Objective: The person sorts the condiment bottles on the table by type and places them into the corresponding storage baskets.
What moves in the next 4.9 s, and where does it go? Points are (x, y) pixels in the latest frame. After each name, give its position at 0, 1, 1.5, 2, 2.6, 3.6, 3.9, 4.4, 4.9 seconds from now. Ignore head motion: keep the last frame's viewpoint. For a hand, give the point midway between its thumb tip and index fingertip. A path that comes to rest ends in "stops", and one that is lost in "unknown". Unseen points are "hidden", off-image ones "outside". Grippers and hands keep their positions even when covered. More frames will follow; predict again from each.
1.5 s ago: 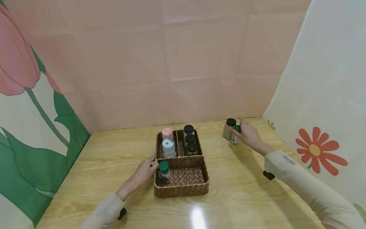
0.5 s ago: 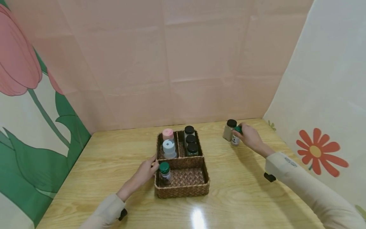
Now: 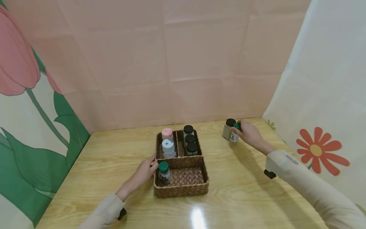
small spice bottle with green cap: (235, 134) (232, 135) (228, 137) (225, 138) (221, 138) (213, 142) (211, 142) (206, 145) (198, 149)
right hand: (244, 127) (239, 129) (236, 129) (231, 131) (227, 132) (219, 136) (217, 135) (211, 139) (203, 143)

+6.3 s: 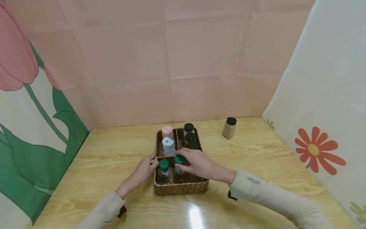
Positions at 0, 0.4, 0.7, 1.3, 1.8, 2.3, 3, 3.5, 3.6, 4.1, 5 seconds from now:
right hand: (184, 161) (182, 164) (183, 165) (183, 165) (182, 163) (189, 159) (200, 159) (211, 152) (214, 149) (220, 144) (230, 127)

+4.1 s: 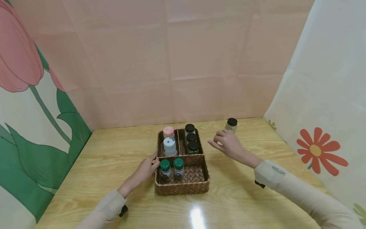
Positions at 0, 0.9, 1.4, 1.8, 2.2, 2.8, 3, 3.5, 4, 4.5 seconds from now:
right hand: (221, 144) (231, 128) (235, 122) stops

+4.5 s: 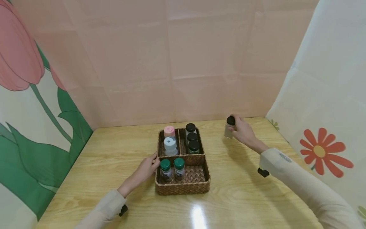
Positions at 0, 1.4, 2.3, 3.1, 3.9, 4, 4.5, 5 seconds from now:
black-lidded jar of beige powder: (229, 127) (225, 129) (218, 135) (209, 143) (200, 152) (200, 153) (198, 159) (196, 163)
right hand: (239, 121) (234, 123) (226, 129) (217, 136) (207, 146) (206, 147) (204, 153) (203, 158)

